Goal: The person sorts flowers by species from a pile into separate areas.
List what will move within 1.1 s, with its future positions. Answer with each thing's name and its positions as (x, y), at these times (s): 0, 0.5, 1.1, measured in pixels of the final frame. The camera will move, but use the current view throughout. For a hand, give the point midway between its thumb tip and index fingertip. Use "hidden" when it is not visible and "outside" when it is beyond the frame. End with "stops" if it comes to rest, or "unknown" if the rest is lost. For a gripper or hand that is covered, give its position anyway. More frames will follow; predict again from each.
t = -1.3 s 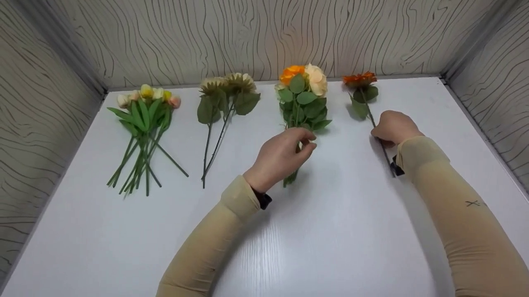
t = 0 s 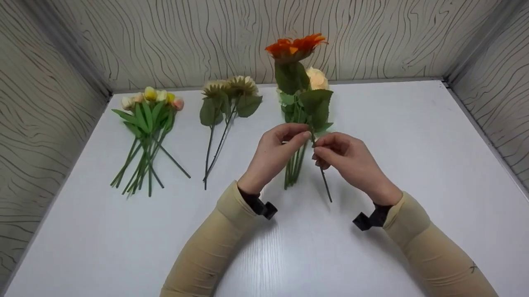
orange sunflower with stem and leaves: (304, 95) (301, 96) (228, 89)
left hand: (315, 140) (312, 141) (241, 122)

